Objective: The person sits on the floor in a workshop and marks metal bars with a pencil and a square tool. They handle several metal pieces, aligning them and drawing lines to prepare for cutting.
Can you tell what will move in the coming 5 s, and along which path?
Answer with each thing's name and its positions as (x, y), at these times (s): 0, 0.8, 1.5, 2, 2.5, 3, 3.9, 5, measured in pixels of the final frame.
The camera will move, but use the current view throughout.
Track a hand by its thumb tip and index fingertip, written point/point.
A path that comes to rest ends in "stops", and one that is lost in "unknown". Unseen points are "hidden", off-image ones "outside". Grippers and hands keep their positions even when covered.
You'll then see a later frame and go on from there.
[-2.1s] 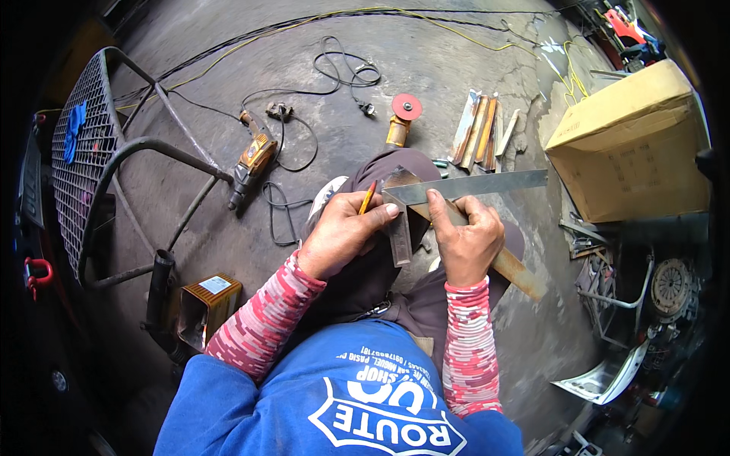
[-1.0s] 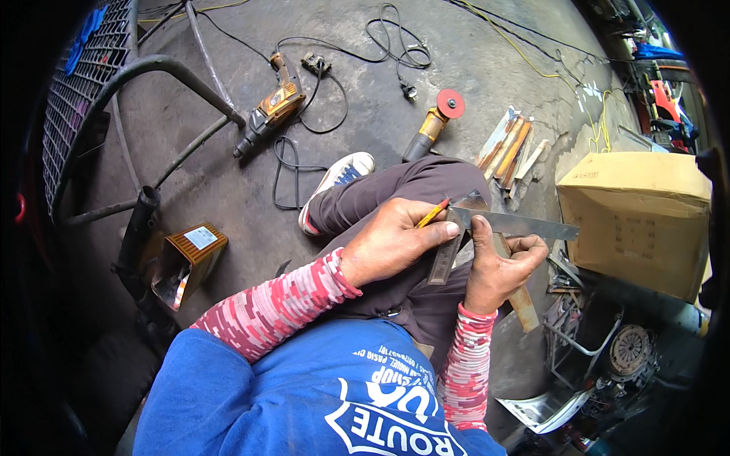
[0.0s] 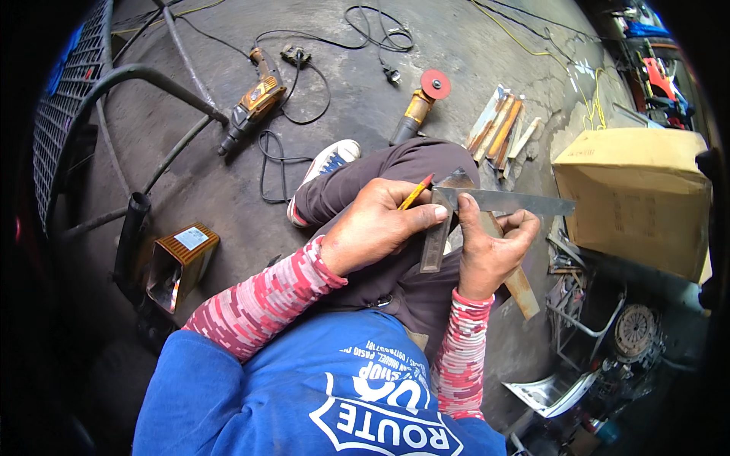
yellow pencil: (414, 194) (383, 158) (336, 176) (361, 193) (427, 164) (430, 155) (386, 121) (428, 136)
left hand: (444, 213)/(439, 222) (371, 166)/(389, 169) (367, 148)/(376, 153) (396, 184)/(403, 168) (464, 184)/(457, 175) (462, 180)/(454, 170) (428, 152)/(412, 153) (465, 168)/(457, 163)
right hand: (458, 195)/(507, 221) (458, 193)/(502, 225) (469, 188)/(505, 212) (463, 190)/(503, 214) (451, 192)/(495, 216) (449, 191)/(493, 214) (448, 186)/(494, 211) (445, 183)/(493, 210)

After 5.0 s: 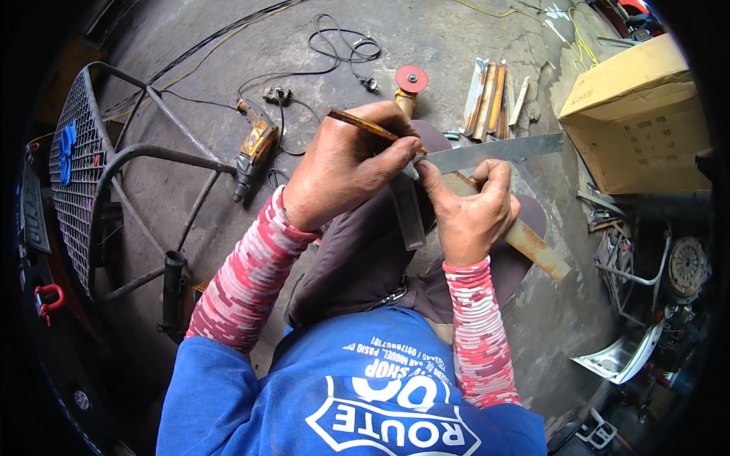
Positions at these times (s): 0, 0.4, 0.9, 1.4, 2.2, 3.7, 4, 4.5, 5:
yellow pencil: (372, 128) (328, 133) (314, 132) (397, 210) (318, 198) (354, 159) (357, 160) (330, 150) (354, 209)
left hand: (416, 144)/(410, 143) (360, 152)/(350, 153) (364, 121)/(370, 121) (412, 192)/(396, 199) (344, 153)/(345, 152) (403, 161)/(403, 153) (406, 165)/(410, 156) (368, 157)/(363, 156) (396, 186)/(377, 186)
right hand: (416, 166)/(475, 177) (417, 166)/(476, 176) (415, 168)/(476, 178) (428, 168)/(486, 183) (431, 173)/(479, 178) (412, 176)/(467, 176) (412, 176)/(469, 176) (412, 173)/(470, 174) (419, 184)/(472, 176)

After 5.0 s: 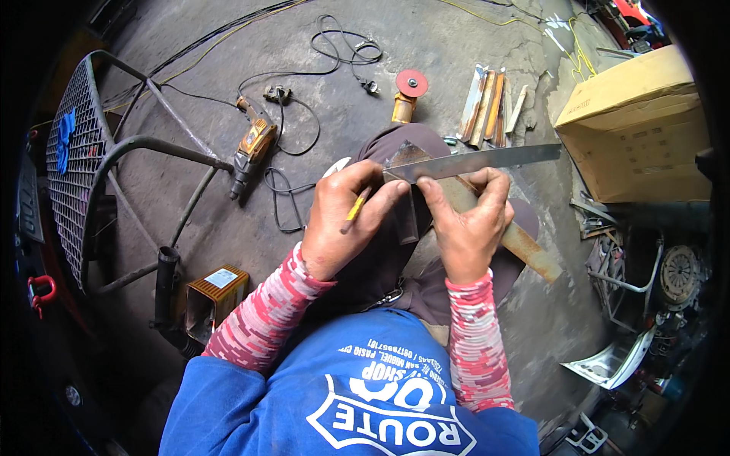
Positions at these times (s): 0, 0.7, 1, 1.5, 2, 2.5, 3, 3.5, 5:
yellow pencil: (356, 209) (192, 200) (193, 197) (235, 183) (225, 204) (263, 235) (259, 292) (266, 216) (374, 230)
steel try square: (452, 165) (235, 73) (253, 59) (325, 61) (309, 74) (328, 100) (358, 141) (308, 173) (411, 190)
rusty angle iron bar: (477, 207) (615, 197) (523, 177) (456, 217) (470, 223) (452, 197) (469, 209) stops
left hand: (399, 188)/(379, 187) (207, 157)/(228, 151) (213, 153)/(234, 143) (260, 152)/(274, 148) (256, 163)/(264, 154) (308, 185)/(307, 178) (292, 218)/(294, 193) (295, 186)/(307, 196) (412, 204)/(423, 204)
right hand: (421, 186)/(472, 180) (657, 133)/(637, 119) (577, 184)/(565, 177) (495, 225)/(476, 213) (416, 237)/(441, 202) (436, 192)/(449, 164) (365, 225)/(362, 184) (389, 204)/(435, 136) (437, 199)/(437, 152)

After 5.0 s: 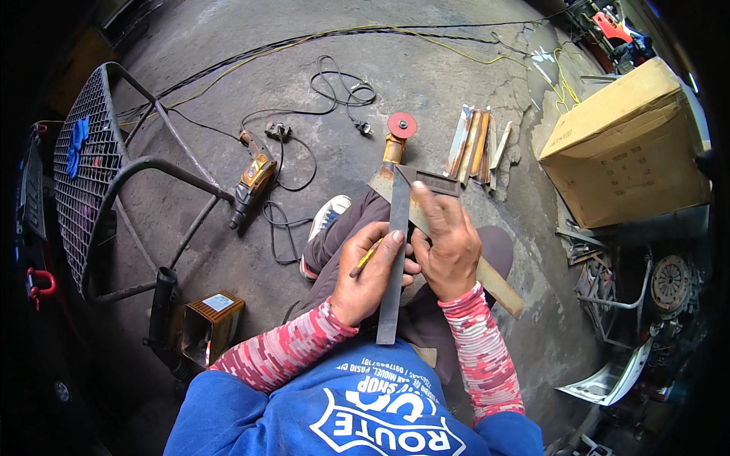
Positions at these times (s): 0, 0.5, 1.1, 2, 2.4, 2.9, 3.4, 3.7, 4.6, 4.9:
yellow pencil: (366, 258) (361, 228) (358, 241) (369, 258) (369, 257) (331, 229) (338, 193) (334, 178) (341, 173) (344, 183)
left hand: (399, 234)/(409, 235) (401, 218)/(398, 221) (392, 219)/(393, 224) (405, 239)/(397, 234) (405, 239)/(398, 234) (339, 201)/(358, 205) (370, 182)/(369, 178) (376, 171)/(370, 174) (380, 174)/(372, 178) (380, 182)/(373, 186)
right hand: (421, 231)/(421, 189) (422, 224)/(404, 183) (421, 225)/(395, 182) (427, 236)/(407, 195) (425, 234)/(404, 191) (421, 229)/(397, 186) stops

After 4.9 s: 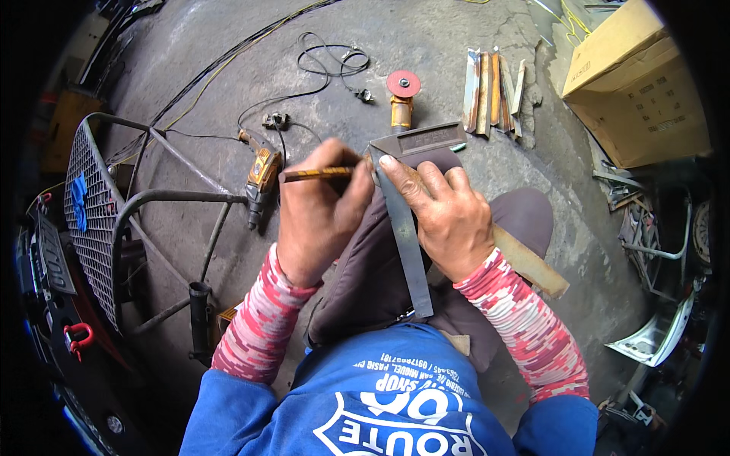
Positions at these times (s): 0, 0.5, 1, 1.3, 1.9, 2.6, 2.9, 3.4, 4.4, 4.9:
yellow pencil: (322, 173) (298, 190) (308, 169) (320, 172) (314, 230) (374, 252) (376, 247) (295, 226) (334, 207) (308, 189)
rusty angle iron bar: (463, 223) (459, 222) (463, 221) (466, 223) (482, 232) (463, 222) (463, 224) (462, 223) (465, 225) (483, 236)
left hand: (364, 162)/(357, 169) (351, 171)/(350, 171) (353, 146)/(349, 148) (363, 157)/(357, 166) (357, 204)/(361, 208) (402, 227)/(389, 227) (403, 227)/(389, 228) (331, 175)/(334, 178) (369, 190)/(367, 187) (351, 164)/(348, 168)
right hand: (425, 200)/(387, 159) (416, 200)/(378, 157) (418, 198)/(380, 157) (420, 199)/(383, 157) (411, 198)/(377, 157) (425, 198)/(383, 156) (420, 198)/(384, 155) (420, 196)/(382, 156) (417, 198)/(381, 158) (413, 197)/(375, 156)

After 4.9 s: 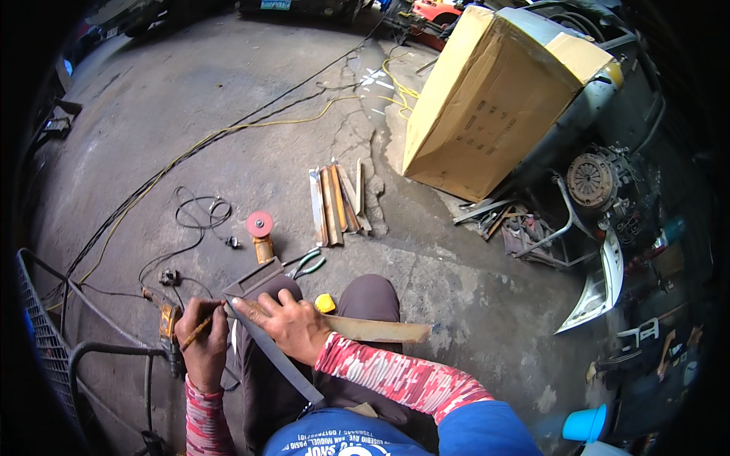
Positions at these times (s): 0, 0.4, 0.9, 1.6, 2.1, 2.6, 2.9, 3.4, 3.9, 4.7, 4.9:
yellow pencil: (198, 329) (208, 340) (221, 371) (247, 356) (159, 319) (182, 212) (179, 222) (202, 206) (223, 197) (195, 224) (181, 213)
steel try square: (262, 340) (263, 337) (260, 338) (263, 308) (177, 232) (197, 199) (199, 209) (224, 200) (246, 185) (220, 205) (213, 204)
rusty angle iron bar: (333, 327) (334, 327) (331, 326) (340, 313) (350, 262) (382, 250) (349, 266) (378, 267) (377, 262) (358, 277) (355, 282)
left hand: (220, 307)/(219, 310) (226, 318)/(224, 321) (232, 336)/(234, 338) (264, 324)/(270, 328) (171, 257)/(191, 255) (204, 182)/(212, 201) (205, 192)/(211, 211) (234, 184)/(235, 202) (258, 175)/(259, 193) (224, 180)/(236, 195) (210, 178)/(226, 190)
right hand: (272, 318)/(234, 298) (272, 319)/(236, 299) (271, 319)/(233, 296) (298, 305)/(283, 263) (358, 279)/(358, 254) (369, 255)/(348, 227) (339, 265)/(326, 232) (363, 272)/(350, 240) (365, 271)/(352, 234) (364, 290)/(350, 268) (362, 291)/(349, 273)

